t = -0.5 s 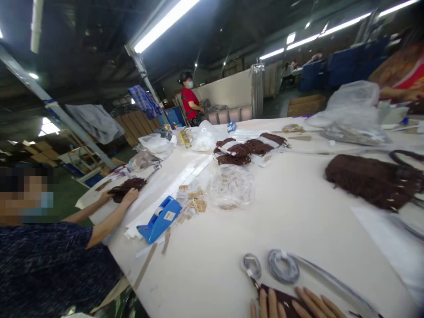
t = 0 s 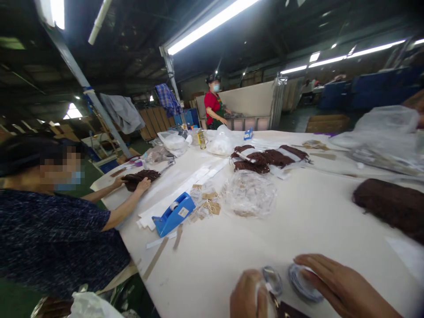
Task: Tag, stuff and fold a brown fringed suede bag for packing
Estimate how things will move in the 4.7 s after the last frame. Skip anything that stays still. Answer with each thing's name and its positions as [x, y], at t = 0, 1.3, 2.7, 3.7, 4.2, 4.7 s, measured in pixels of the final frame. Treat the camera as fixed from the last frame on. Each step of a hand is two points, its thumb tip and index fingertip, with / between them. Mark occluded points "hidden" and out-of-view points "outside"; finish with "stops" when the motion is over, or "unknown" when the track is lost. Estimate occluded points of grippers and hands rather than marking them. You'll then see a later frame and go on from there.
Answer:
kraft hang tag with string: hidden [223, 213] outside hidden outside [343, 296]
left hand: [259, 291]/[265, 281] [209, 225]/[203, 209] outside unknown
right hand: [308, 278]/[292, 265] [224, 216]/[226, 216] outside unknown

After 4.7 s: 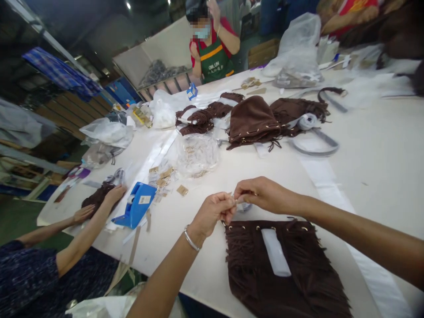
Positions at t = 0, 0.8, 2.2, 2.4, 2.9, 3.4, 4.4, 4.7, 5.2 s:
kraft hang tag with string: [241, 205] [225, 197] [219, 195] [219, 196] [219, 196] [219, 197] [213, 201] stops
small wrapped strap coil: [221, 211] [221, 211] [210, 213] [210, 213] [209, 212] [210, 211] [212, 211] [210, 212] [213, 215]
left hand: [236, 200]/[233, 207] [222, 211]/[219, 223] [209, 212]/[212, 218] [207, 211]/[210, 219] [207, 210]/[210, 216] [208, 211]/[211, 215] [209, 210]/[208, 220] [205, 211]/[208, 221] [211, 219]/[210, 226]
right hand: [240, 199]/[238, 202] [230, 213]/[230, 218] [223, 214]/[220, 217] [223, 217]/[221, 218] [222, 218]/[221, 219] [223, 218]/[220, 222] [216, 224]/[218, 225] [213, 226]/[217, 217] [219, 217]/[221, 213]

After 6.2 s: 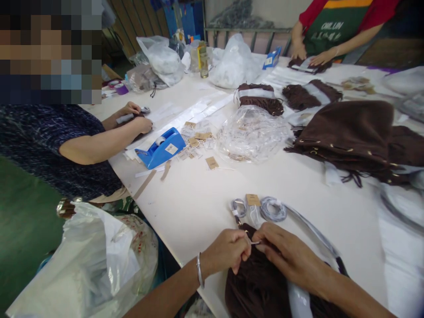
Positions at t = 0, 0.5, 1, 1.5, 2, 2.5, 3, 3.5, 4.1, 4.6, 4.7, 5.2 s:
left hand: [248, 245]/[250, 256] [261, 235]/[262, 248] [258, 242]/[252, 245] [253, 245]/[246, 254] [254, 246]/[245, 244] [241, 211]/[234, 222] [243, 212]/[239, 219] [243, 211]/[241, 218] [242, 211]/[240, 219] [241, 211]/[241, 215] [241, 211]/[241, 215] [238, 227]/[241, 223]
right hand: [264, 246]/[256, 247] [263, 238]/[259, 241] [261, 239]/[255, 244] [257, 245]/[250, 249] [256, 236]/[251, 242] [255, 220]/[251, 226] [254, 219]/[250, 225] [255, 220]/[251, 227] [252, 221]/[247, 228] [250, 222]/[242, 226] [249, 222]/[240, 226] [253, 224]/[240, 224]

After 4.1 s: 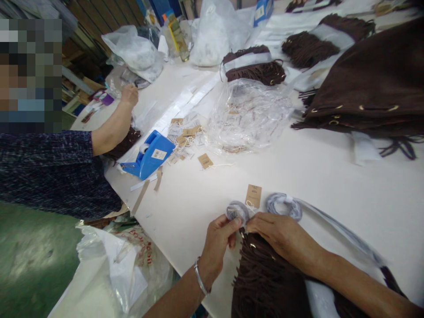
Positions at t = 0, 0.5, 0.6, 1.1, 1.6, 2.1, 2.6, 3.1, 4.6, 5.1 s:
kraft hang tag with string: [253, 196] [253, 196] [252, 196] [250, 197] [250, 199] [249, 199] [253, 200] [249, 205] [246, 229] [242, 228]
left hand: [241, 220]/[241, 228] [240, 219]/[242, 222] [240, 220]/[242, 222] [239, 239]/[243, 232] [238, 239]/[238, 232] [230, 244]/[233, 223] [220, 244]/[221, 221] [235, 238]/[238, 240] [241, 245]/[238, 240] [231, 237]/[233, 237]
right hand: [255, 230]/[251, 238] [253, 231]/[245, 236] [252, 231]/[242, 236] [257, 233]/[241, 233] [258, 235]/[242, 235] [254, 234]/[242, 232] [243, 239]/[238, 234] [243, 242]/[235, 237] [240, 237]/[242, 241] [242, 229]/[242, 230]

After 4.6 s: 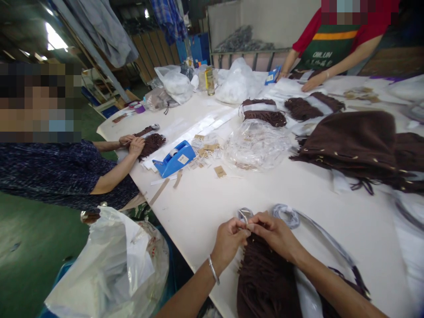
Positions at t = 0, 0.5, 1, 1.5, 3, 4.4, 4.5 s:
kraft hang tag with string: [255, 221] [252, 221] [254, 217] [251, 226] [195, 228] [219, 234] [219, 234]
small wrapped strap coil: [245, 216] [245, 216] [245, 216] [245, 216] [245, 216] [280, 243] [276, 239]
left hand: [250, 232]/[247, 231] [244, 225]/[244, 227] [238, 230]/[247, 227] [237, 226]/[240, 218] [194, 229]/[193, 233] [270, 251]/[274, 254] [273, 249]/[276, 250]
right hand: [251, 225]/[251, 231] [252, 221]/[251, 224] [274, 224]/[253, 212] [269, 234]/[256, 230] [256, 247]/[256, 231] [285, 244]/[279, 238] [285, 247]/[274, 235]

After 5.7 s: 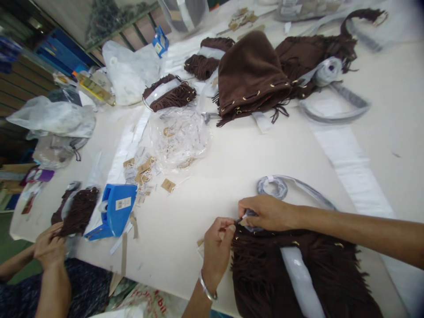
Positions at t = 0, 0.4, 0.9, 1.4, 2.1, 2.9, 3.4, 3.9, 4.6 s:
brown fringed suede bag: [298, 276] [302, 280] [301, 265] [307, 281] [311, 285] [310, 280] [311, 278] [305, 291] [312, 313]
small wrapped strap coil: [250, 217] [257, 227] hidden hidden hidden hidden hidden hidden hidden
long wrapped strap coil: [272, 187] [272, 187] [272, 187] [272, 180] [277, 224] hidden hidden hidden hidden
left hand: [231, 227]/[233, 225] [254, 241]/[255, 240] [256, 234]/[256, 237] [253, 237]/[266, 232] [285, 254]/[288, 254] [273, 248]/[277, 245] [273, 242]/[274, 246] [275, 240]/[267, 239] [276, 267]/[284, 245]
right hand: [247, 221]/[243, 217] [263, 229]/[251, 222] [258, 237]/[263, 243] [285, 183]/[291, 170] [290, 214]/[281, 210] [308, 253]/[317, 265] [332, 300]/[320, 296] unknown

